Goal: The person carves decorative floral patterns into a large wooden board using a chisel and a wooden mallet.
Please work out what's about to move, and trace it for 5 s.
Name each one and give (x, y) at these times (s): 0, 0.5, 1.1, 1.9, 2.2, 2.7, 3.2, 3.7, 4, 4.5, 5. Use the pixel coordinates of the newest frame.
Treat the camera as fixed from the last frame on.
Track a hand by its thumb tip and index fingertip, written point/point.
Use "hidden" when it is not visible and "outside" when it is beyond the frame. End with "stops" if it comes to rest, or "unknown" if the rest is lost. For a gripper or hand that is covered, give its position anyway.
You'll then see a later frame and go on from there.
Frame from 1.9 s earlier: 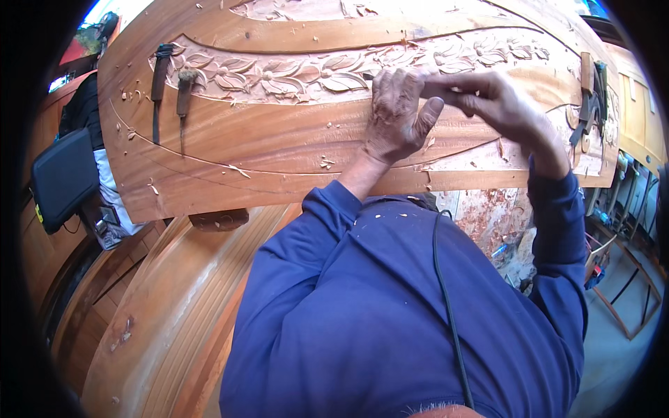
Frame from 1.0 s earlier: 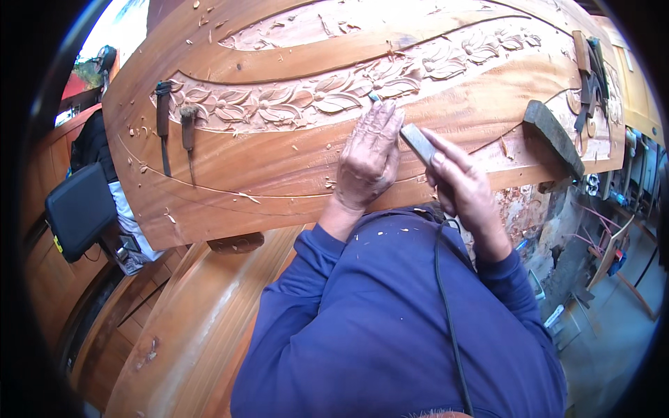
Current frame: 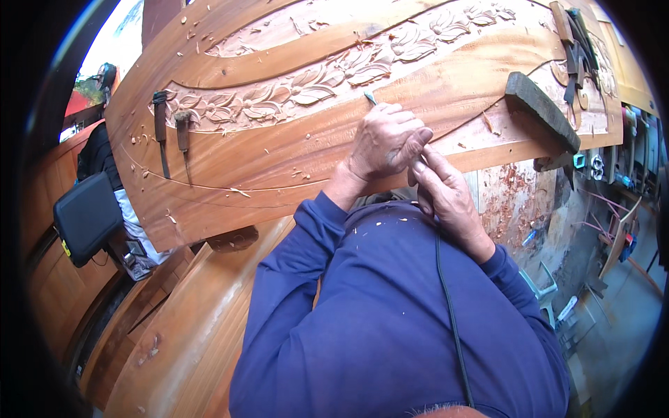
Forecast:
wooden-handled carving chisel: (402, 136) (396, 132) (385, 136) (374, 142) (352, 140) (384, 141) (401, 131) (387, 146) (394, 136) (403, 125) (395, 137)
left hand: (431, 137)/(416, 139) (418, 119)/(409, 140) (402, 127)/(396, 144) (388, 133)/(382, 146) (363, 117)/(363, 132) (407, 132)/(391, 147) (420, 113)/(418, 125) (410, 133)/(394, 148) (419, 118)/(407, 135) (419, 108)/(413, 124) (418, 118)/(407, 133)
right hand: (417, 168)/(409, 143) (404, 162)/(404, 140) (390, 170)/(390, 146) (374, 174)/(379, 149) (342, 162)/(360, 132) (384, 167)/(389, 146) (417, 156)/(413, 135) (387, 176)/(390, 152) (401, 161)/(401, 138) (413, 149)/(417, 125) (396, 159)/(400, 138)

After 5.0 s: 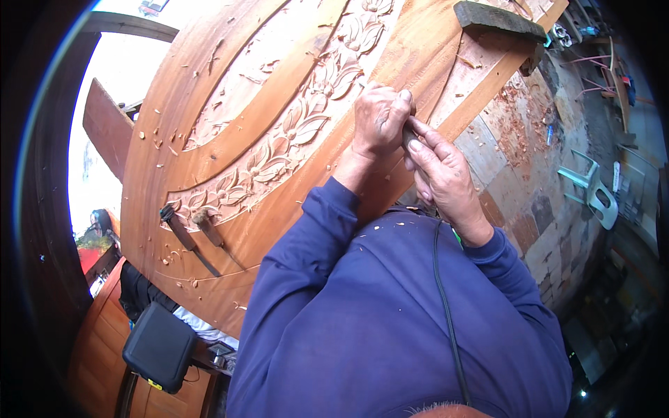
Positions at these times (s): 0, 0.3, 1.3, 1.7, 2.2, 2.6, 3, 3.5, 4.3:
wooden-handled carving chisel: (400, 125) (402, 123) (415, 117) (409, 116) (411, 112) (402, 130) (400, 135) (399, 132) (405, 131)
left hand: (409, 97)/(407, 115) (410, 96)/(407, 114) (429, 97)/(420, 114) (420, 88)/(411, 112) (424, 88)/(418, 104) (414, 107)/(405, 123) (411, 108)/(404, 129) (410, 103)/(402, 129) (417, 101)/(409, 124)
right hand: (414, 145)/(404, 124) (417, 141)/(408, 121) (443, 131)/(430, 112) (437, 128)/(420, 111) (438, 131)/(425, 111) (430, 149)/(415, 128) (420, 154)/(410, 132) (420, 149)/(409, 131) (430, 144)/(415, 126)

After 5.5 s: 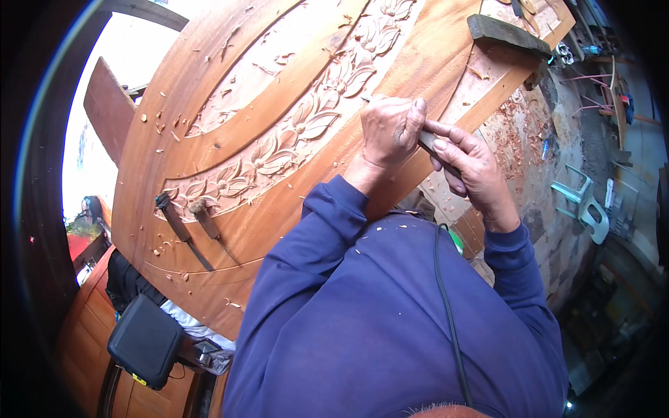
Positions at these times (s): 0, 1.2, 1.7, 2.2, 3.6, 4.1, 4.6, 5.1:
wooden-handled carving chisel: (413, 132) (412, 139) (432, 113) (443, 117) (435, 99) (436, 96) (434, 95) (430, 92)
left hand: (423, 102)/(415, 128) (423, 116)/(417, 120) (342, 130)/(337, 107) (475, 118)/(458, 117) (454, 75)/(440, 93) (443, 69)/(439, 90) (442, 69)/(437, 90) (428, 67)/(432, 84)
right hand: (440, 144)/(423, 126) (428, 151)/(414, 133) (450, 144)/(445, 119) (468, 159)/(453, 128) (461, 119)/(445, 103) (462, 113)/(443, 93) (459, 110)/(441, 93) (452, 108)/(434, 96)

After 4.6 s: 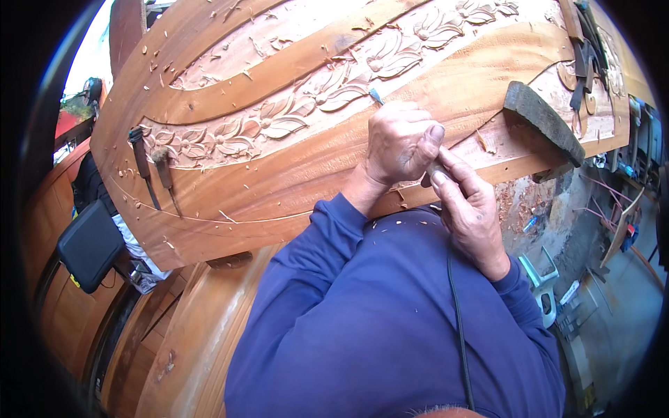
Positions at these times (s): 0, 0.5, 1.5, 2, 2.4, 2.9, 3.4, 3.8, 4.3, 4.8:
wooden-handled carving chisel: (418, 149) (414, 145) (430, 105) (415, 75) (433, 99) (421, 76) (443, 124) (416, 156) (412, 153) (415, 149)
left hand: (442, 129)/(426, 145) (424, 121)/(423, 138) (416, 133)/(418, 98) (421, 126)/(406, 82) (418, 136)/(413, 96) (416, 124)/(406, 83) (422, 156)/(430, 129) (443, 142)/(424, 150) (433, 130)/(420, 145) (437, 126)/(421, 145)
right hand: (435, 179)/(429, 149) (427, 174)/(419, 149) (470, 130)/(454, 105) (465, 75)/(432, 62) (482, 113)/(454, 93) (463, 79)/(437, 65) (480, 154)/(467, 126) (430, 184)/(426, 156) (429, 182)/(424, 153) (432, 178)/(426, 148)

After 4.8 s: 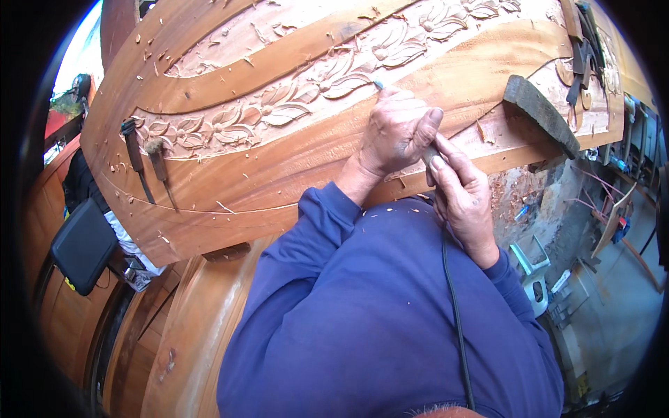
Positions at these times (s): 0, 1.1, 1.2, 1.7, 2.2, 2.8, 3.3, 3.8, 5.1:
wooden-handled carving chisel: (418, 137) (421, 138) (420, 136) (422, 133) (404, 152) (413, 148) (398, 136) (397, 152) (386, 142)
left hand: (441, 115)/(424, 133) (450, 126)/(431, 137) (447, 122)/(430, 133) (440, 110)/(425, 129) (417, 142)/(417, 126) (420, 156)/(424, 141) (427, 133)/(398, 139) (428, 127)/(403, 138) (417, 125)/(397, 136)
right hand: (436, 165)/(429, 137) (443, 172)/(440, 144) (443, 171)/(437, 144) (442, 160)/(433, 133) (431, 183)/(426, 150) (417, 189)/(419, 158) (390, 170)/(398, 143) (422, 196)/(422, 176) (385, 166)/(390, 142)

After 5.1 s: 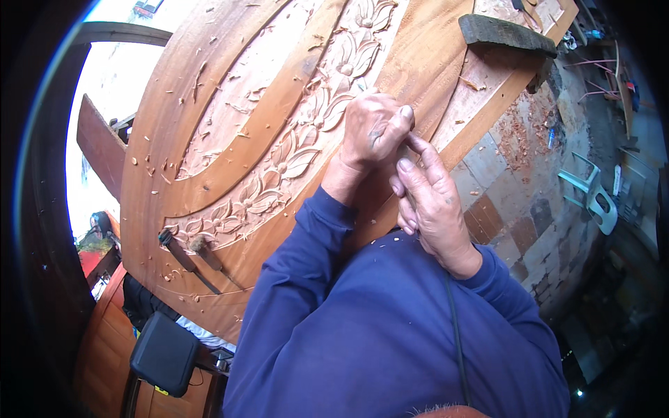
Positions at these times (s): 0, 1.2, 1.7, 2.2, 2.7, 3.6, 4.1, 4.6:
wooden-handled carving chisel: (395, 141) (419, 98) (414, 109) (420, 88) (408, 60) (418, 111) (416, 96) (422, 90)
left hand: (411, 111)/(401, 130) (451, 118)/(424, 90) (450, 131)/(421, 86) (443, 91)/(421, 81) (440, 84)/(407, 37) (430, 84)/(420, 105) (424, 75)/(418, 91) (437, 75)/(426, 84)
right hand: (405, 162)/(398, 139) (451, 99)/(429, 92) (451, 119)/(429, 103) (452, 87)/(426, 82) (441, 49)/(418, 48) (450, 118)/(426, 106) (453, 100)/(427, 88) (458, 86)/(433, 82)

